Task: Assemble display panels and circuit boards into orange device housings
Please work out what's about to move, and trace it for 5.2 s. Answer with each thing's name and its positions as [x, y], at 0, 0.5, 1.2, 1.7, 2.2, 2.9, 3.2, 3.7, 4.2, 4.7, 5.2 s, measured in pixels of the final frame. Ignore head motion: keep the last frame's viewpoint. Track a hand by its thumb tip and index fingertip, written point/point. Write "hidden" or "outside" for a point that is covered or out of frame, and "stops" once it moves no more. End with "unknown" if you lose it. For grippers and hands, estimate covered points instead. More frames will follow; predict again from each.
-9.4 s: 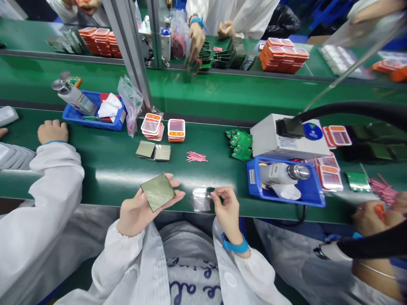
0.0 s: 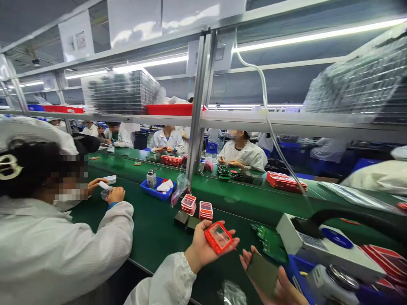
dark display panel with white back: hidden [241, 208] [233, 219] [240, 216] [241, 214] [241, 218] [240, 218] [233, 220] [232, 223] [231, 222] [227, 217]
orange device housing: [219, 237] [219, 221] [230, 226] [234, 227] [231, 226] [230, 221] [226, 223] [228, 225] [229, 224] [227, 221] [225, 215]
left hand: [213, 222]/[223, 223] [217, 207]/[224, 209] [227, 214]/[231, 216] [229, 216]/[234, 217] [231, 242]/[239, 223] [227, 218]/[233, 217] [232, 226]/[233, 220] [236, 235]/[237, 223] [235, 234]/[235, 222] [235, 231]/[234, 221] [231, 224]/[230, 214]

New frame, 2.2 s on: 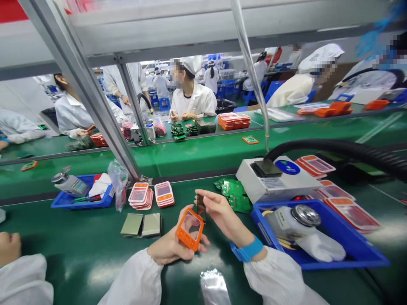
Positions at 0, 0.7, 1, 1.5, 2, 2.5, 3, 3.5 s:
dark display panel with white back: [200, 203] [201, 208] [200, 207] [192, 215] [191, 218] [190, 216] [183, 213] [179, 217]
orange device housing: [190, 229] [188, 224] [185, 224] [188, 224] [188, 221] [185, 218] [180, 212] [178, 215]
left hand: [195, 260]/[199, 214] [182, 225]/[191, 209] [191, 233]/[192, 209] [199, 242]/[197, 211] [198, 239]/[196, 209] [197, 234]/[193, 210] [190, 228]/[187, 203] [183, 215]/[185, 207]
right hand: [203, 198]/[196, 191] [205, 197]/[195, 193] [203, 197]/[195, 193] [186, 218]/[188, 200] [184, 220]/[185, 203] [182, 220]/[185, 204] [184, 217]/[177, 209] [185, 217]/[179, 211]

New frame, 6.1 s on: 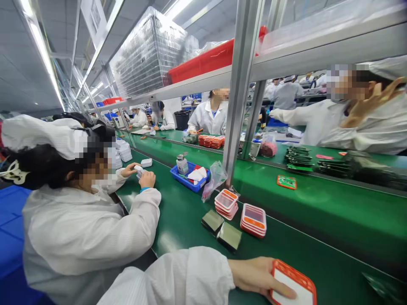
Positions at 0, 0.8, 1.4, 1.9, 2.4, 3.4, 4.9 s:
dark display panel with white back: [292, 289] [294, 289] [279, 255] [258, 224] [268, 245] [279, 264] [285, 283]
orange device housing: [293, 285] [294, 286] [279, 252] [257, 221] [268, 242] [279, 262] [286, 278]
left hand: [301, 304]/[304, 294] [311, 300]/[309, 286] [286, 256]/[290, 250] [259, 221]/[263, 215] [271, 242]/[278, 238] [289, 266]/[290, 255] [299, 282]/[297, 273]

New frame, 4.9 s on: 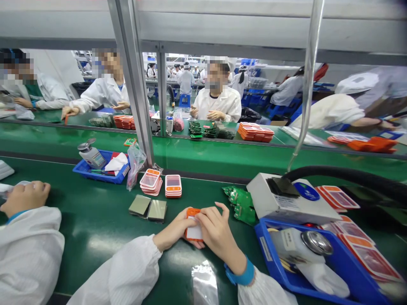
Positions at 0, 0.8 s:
left hand: [200, 223]/[199, 216] [195, 211]/[203, 219]

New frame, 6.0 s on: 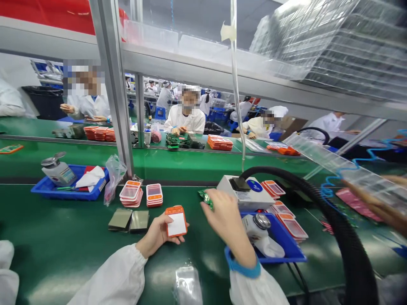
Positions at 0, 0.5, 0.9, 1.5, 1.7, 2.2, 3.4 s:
dark display panel with white back: [176, 224] [178, 221] [178, 221] [165, 221] [166, 221] hidden [168, 221]
orange device housing: [176, 221] [177, 219] [177, 219] [167, 217] stops
green circuit board: [207, 200] [217, 199] [222, 203] [174, 218] [177, 217] [174, 223] [191, 202]
left hand: [174, 221]/[182, 213] [174, 226]/[179, 206] [174, 224]/[180, 206] [169, 210]/[175, 203] [171, 211]/[173, 201] [171, 212]/[172, 201] [168, 208]/[175, 208]
right hand: [209, 205]/[207, 195] [221, 213]/[213, 201] [229, 207]/[223, 199] [185, 205]/[179, 204] [186, 208]/[183, 202] [175, 228]/[174, 206] [190, 212]/[192, 200]

